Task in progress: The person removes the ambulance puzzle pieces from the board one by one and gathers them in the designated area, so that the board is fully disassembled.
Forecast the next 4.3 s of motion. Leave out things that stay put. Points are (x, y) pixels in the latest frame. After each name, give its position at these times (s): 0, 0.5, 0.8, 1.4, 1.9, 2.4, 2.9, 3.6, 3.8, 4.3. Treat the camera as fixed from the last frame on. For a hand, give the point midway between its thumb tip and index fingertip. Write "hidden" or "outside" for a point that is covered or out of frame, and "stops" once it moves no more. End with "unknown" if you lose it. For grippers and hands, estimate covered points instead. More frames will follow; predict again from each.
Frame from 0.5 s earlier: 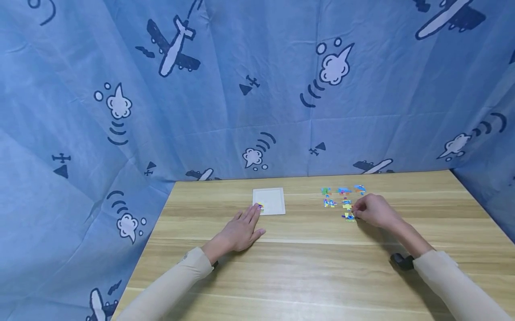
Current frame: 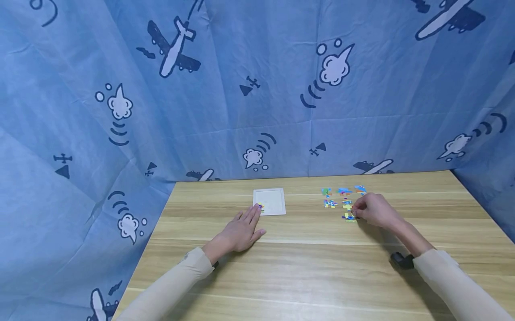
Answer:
yellow and blue puzzle corner piece: (261, 208) (261, 208) (261, 208) (261, 208) (261, 208) (260, 208) (260, 208) (259, 208) (259, 206) (266, 198)
right hand: (362, 213) (346, 195) (329, 188) (286, 193) (269, 204) (269, 208) (269, 207) (270, 204) (270, 202) (278, 194)

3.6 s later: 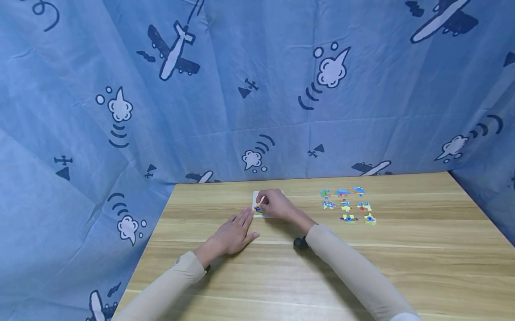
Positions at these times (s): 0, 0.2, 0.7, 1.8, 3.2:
yellow and blue puzzle corner piece: (258, 210) (258, 207) (265, 200) (311, 199) (330, 216)
right hand: (269, 206) (269, 203) (277, 195) (322, 194) (340, 213)

